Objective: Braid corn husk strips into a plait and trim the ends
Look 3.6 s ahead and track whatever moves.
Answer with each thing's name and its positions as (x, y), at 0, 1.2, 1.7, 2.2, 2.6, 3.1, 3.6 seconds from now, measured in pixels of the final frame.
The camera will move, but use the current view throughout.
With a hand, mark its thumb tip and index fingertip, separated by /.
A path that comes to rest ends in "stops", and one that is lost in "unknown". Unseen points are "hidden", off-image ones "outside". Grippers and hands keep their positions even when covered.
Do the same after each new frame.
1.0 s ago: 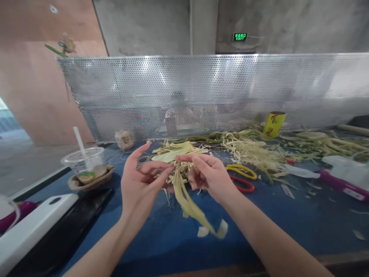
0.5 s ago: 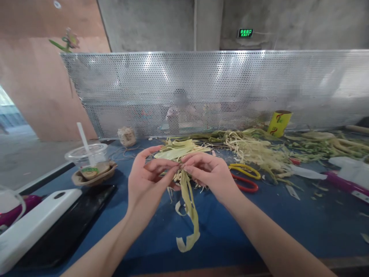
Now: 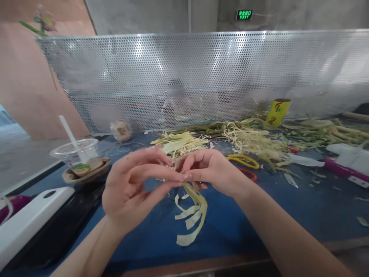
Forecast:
bundle of corn husk strips: (193, 194) (204, 199) (210, 194) (205, 188) (194, 186) (192, 185) (196, 183)
left hand: (178, 182)/(165, 144) (180, 186)/(151, 120) unknown
right hand: (182, 177)/(185, 177) (181, 184)/(187, 184) (179, 178)/(174, 173) (181, 169)/(176, 168) (182, 165)/(175, 141) (182, 162)/(184, 132) (183, 160)/(183, 140)

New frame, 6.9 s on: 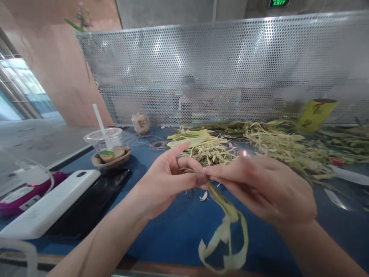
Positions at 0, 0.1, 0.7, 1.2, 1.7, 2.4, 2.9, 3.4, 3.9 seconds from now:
bundle of corn husk strips: (221, 202) (223, 198) (200, 183) (201, 184) (200, 182) (220, 199) (220, 208) (219, 205) (215, 204)
left hand: (207, 175)/(188, 141) (205, 174)/(177, 133) (200, 171)/(152, 115) (201, 176)/(150, 108) (207, 186)/(154, 113) (203, 177)/(178, 123) (205, 171)/(197, 147) (206, 171)/(190, 142) (210, 182)/(181, 134)
right hand: (217, 180)/(212, 165) (217, 173)/(216, 140) (218, 169)/(211, 154) (221, 174)/(228, 170) (228, 173)/(239, 199) (225, 177)/(237, 182) (234, 190)/(223, 196) (223, 201)/(222, 208) (232, 200)/(222, 197)

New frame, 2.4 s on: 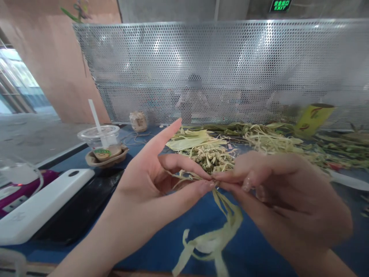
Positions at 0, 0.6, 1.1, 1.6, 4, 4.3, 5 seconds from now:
bundle of corn husk strips: (226, 206) (225, 216) (223, 213) (220, 212) (215, 215) (212, 212) (213, 210)
left hand: (207, 181)/(180, 122) (209, 175)/(199, 148) (209, 175)/(191, 143) (214, 187)/(182, 133) unknown
right hand: (229, 181)/(245, 189) (240, 197)/(229, 203) (229, 209)/(229, 217) (240, 208)/(228, 205) (238, 205)/(231, 217) (238, 211)/(235, 222) (233, 199)/(239, 220)

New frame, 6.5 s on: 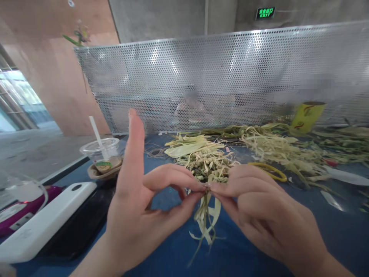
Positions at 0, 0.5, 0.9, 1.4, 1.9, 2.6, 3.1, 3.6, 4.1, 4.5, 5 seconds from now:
bundle of corn husk strips: (205, 208) (206, 210) (216, 196) (215, 199) (216, 202) (225, 206) (233, 191) (232, 185) (232, 189) (235, 205) (236, 205)
left hand: (195, 197)/(130, 114) (200, 199)/(141, 119) (179, 186)/(111, 106) (199, 191)/(171, 127) (194, 196)/(157, 126) (213, 182)/(173, 133) (209, 180)/(177, 139) (210, 180)/(181, 140) (206, 180)/(170, 137) (206, 183)/(168, 128) (202, 182)/(165, 128)
right hand: (227, 199)/(233, 222) (223, 199)/(239, 223) (234, 181)/(265, 201) (227, 195)/(230, 212) (225, 196)/(226, 210) (218, 188)/(212, 184) (219, 186)/(228, 175) (217, 184)/(232, 170) (217, 186)/(229, 164) (216, 184)/(216, 191) (221, 180)/(226, 197)

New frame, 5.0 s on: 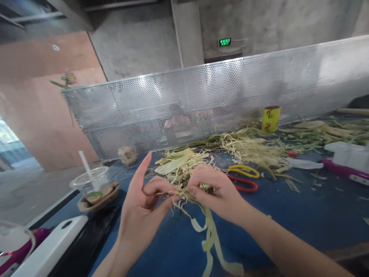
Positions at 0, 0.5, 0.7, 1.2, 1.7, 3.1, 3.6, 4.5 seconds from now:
bundle of corn husk strips: (201, 204) (191, 189) (197, 194) (190, 200) (202, 158) (197, 171) (204, 180) (199, 182)
left hand: (176, 191)/(146, 154) (161, 181)/(137, 152) (174, 182)/(153, 155) (179, 202)/(188, 194) (195, 184)/(188, 169) (196, 182)/(179, 160) (186, 172)/(170, 157) unknown
right hand: (189, 187)/(194, 199) (209, 157)/(205, 166) (209, 152)/(212, 167) (197, 161)/(201, 209) (198, 159)/(195, 160) (200, 165)/(198, 163) (198, 165)/(198, 166) (194, 174)/(188, 172)

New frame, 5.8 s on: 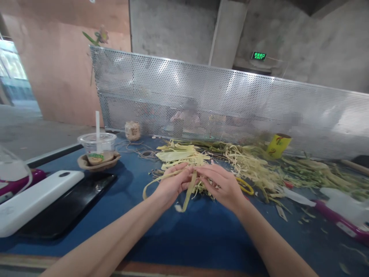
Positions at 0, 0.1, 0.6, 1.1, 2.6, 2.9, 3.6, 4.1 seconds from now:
left hand: (194, 168)/(192, 167) (195, 167)/(192, 167) (189, 165)/(188, 163) (195, 170)/(188, 158) (196, 170)/(190, 159) (196, 170)/(191, 160) (197, 176)/(186, 160) (201, 180)/(197, 175)
right hand: (204, 178)/(194, 173) (204, 178)/(194, 172) (196, 188)/(190, 189) (201, 179)/(194, 180) (200, 175)/(194, 176) (198, 171)/(201, 175) (201, 168)/(201, 177) (203, 180)/(196, 178)

